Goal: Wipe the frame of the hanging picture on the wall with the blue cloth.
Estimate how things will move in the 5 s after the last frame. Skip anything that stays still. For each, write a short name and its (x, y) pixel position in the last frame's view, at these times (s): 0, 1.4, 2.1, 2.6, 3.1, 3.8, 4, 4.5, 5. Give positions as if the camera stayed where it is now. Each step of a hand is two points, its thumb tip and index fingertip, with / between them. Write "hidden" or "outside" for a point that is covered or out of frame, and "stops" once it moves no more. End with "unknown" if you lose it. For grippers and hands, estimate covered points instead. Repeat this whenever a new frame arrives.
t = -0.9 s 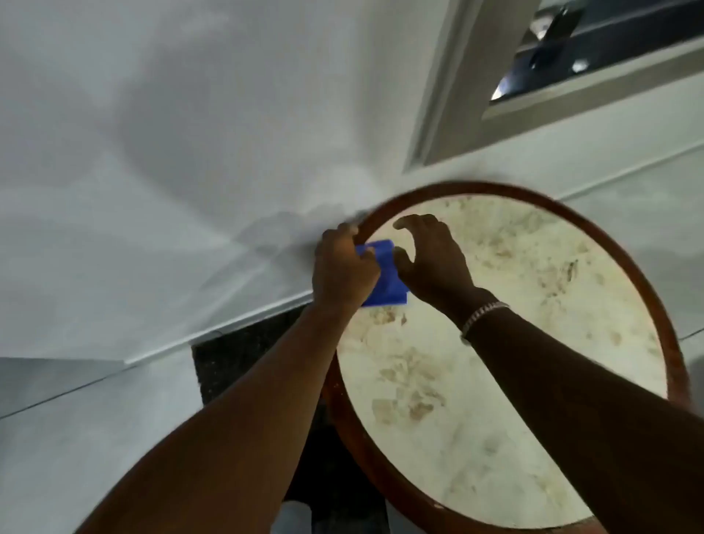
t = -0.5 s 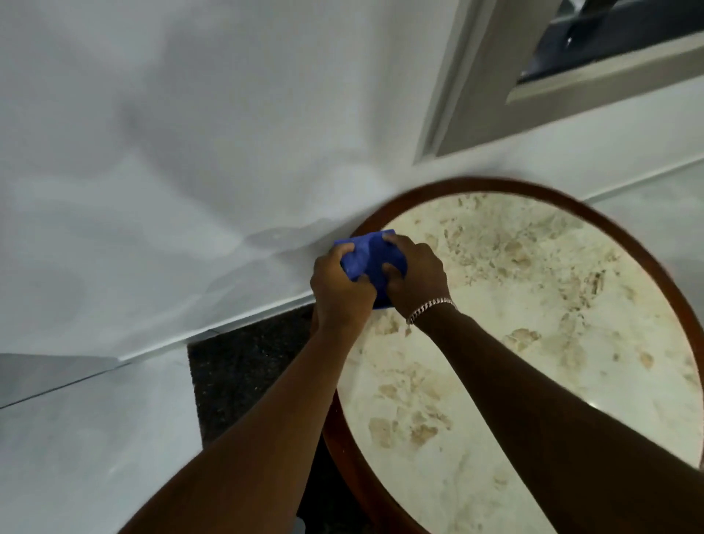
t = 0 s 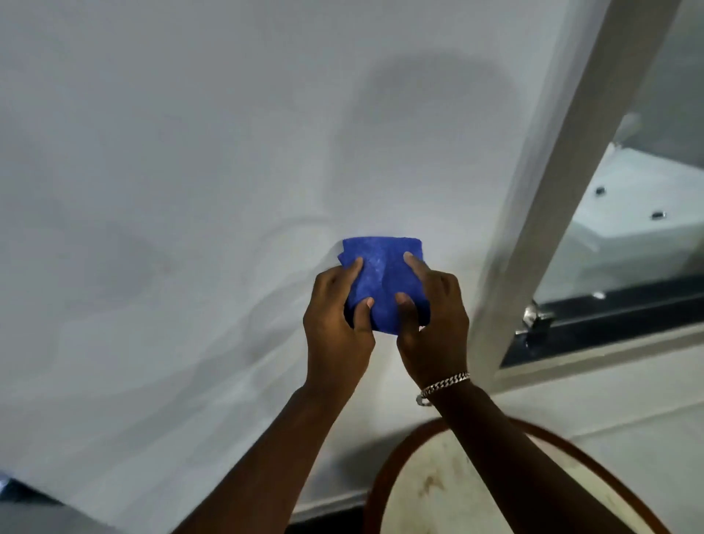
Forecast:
blue cloth: (383, 282) outside outside outside outside outside outside outside outside
right hand: (403, 284)/(412, 249) outside outside outside outside outside outside outside outside

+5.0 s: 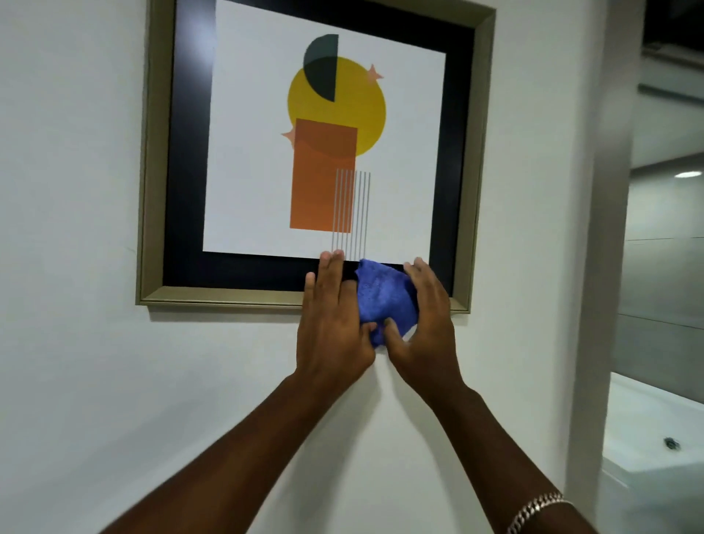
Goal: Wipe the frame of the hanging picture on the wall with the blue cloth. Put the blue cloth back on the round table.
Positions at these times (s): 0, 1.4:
blue cloth: (386, 298) outside
left hand: (377, 319)/(353, 275) outside
right hand: (385, 319)/(412, 269) outside

